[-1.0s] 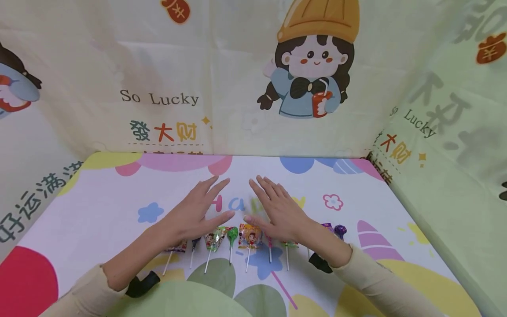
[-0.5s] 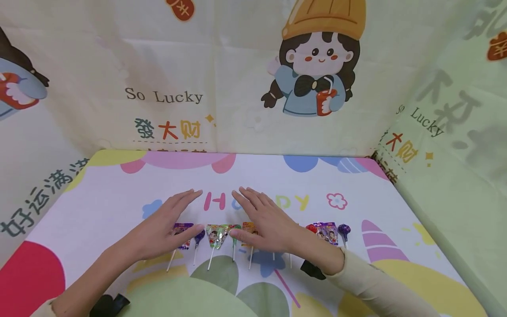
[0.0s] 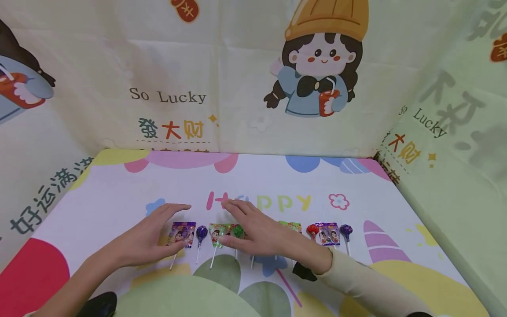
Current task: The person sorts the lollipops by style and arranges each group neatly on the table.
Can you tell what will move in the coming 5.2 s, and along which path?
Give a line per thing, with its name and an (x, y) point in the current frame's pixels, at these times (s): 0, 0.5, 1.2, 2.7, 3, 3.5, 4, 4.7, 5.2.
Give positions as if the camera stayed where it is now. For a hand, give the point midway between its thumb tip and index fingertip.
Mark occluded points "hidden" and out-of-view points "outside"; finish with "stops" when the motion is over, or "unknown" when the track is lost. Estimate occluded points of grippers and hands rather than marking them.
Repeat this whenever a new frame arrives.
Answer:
purple flat-wrapped lollipop: (182, 236) (182, 236) (180, 237) (179, 226) (177, 212) (177, 199) stops
green flat-wrapped lollipop: (219, 236) (219, 236) (219, 236) (220, 236) (219, 237) (219, 236) (220, 236) (219, 229) (216, 209)
left hand: (186, 228) (177, 238) (180, 240) (178, 231) (175, 217) (174, 202) stops
right hand: (219, 224) (215, 236) (215, 242) (215, 242) (215, 242) (215, 242) (216, 241) (217, 235) (213, 215)

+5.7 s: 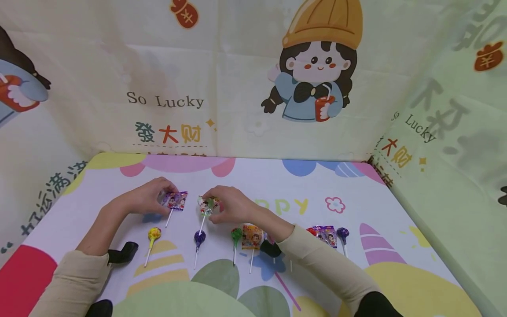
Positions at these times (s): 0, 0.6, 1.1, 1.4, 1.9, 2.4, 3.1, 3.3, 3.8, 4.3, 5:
green flat-wrapped lollipop: (208, 207) (203, 202) (199, 201) stops
right hand: (204, 210) (198, 204) (194, 203) (193, 202) (193, 203) (194, 202) (208, 201) (213, 203) (227, 210) (236, 217) (246, 230)

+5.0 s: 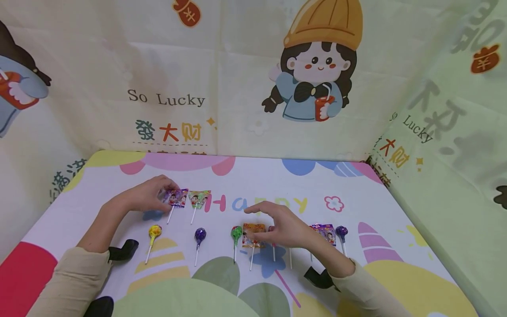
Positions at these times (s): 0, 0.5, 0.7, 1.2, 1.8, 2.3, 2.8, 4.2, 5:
orange flat-wrapped lollipop: (253, 237) (253, 237) (253, 237) (255, 237) (255, 237) (255, 236) (255, 236) (256, 230) (243, 217)
right hand: (247, 227) (252, 235) (252, 239) (251, 240) (252, 240) (251, 238) (251, 238) (254, 231) (241, 217)

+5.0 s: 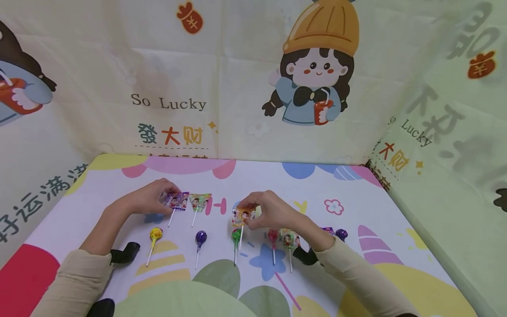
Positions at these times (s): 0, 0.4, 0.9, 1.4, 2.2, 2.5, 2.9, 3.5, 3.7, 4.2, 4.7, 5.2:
orange flat-wrapped lollipop: (243, 217) (238, 212) (228, 206) (224, 205) (220, 205) stops
right hand: (241, 218) (235, 213) (225, 205) (221, 205) (217, 204) (218, 203) (218, 203) (225, 200) (228, 202) (235, 210) (243, 218) (254, 224)

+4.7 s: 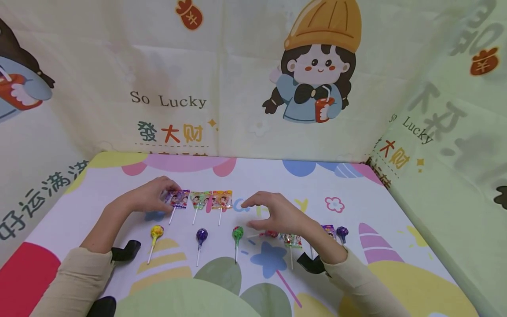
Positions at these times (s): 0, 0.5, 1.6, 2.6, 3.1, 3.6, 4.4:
right hand: (244, 218) (255, 224) (283, 233) (290, 239) stops

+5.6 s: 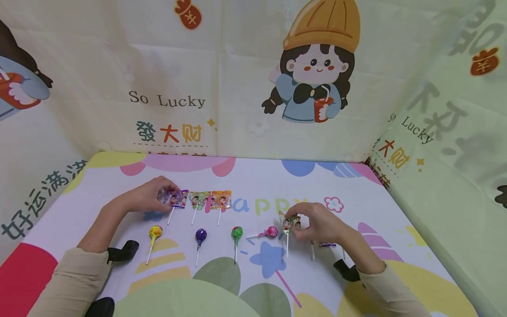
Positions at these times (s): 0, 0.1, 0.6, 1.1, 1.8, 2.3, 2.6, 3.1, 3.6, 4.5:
green flat-wrapped lollipop: (289, 224) (288, 222) (283, 213) (273, 205) (259, 199) (250, 200) (247, 200) (247, 213) (248, 215) (244, 202)
right hand: (290, 228) (289, 226) (281, 217) (272, 209) (258, 201) (248, 201) (245, 201) (243, 202) (243, 206) (241, 206)

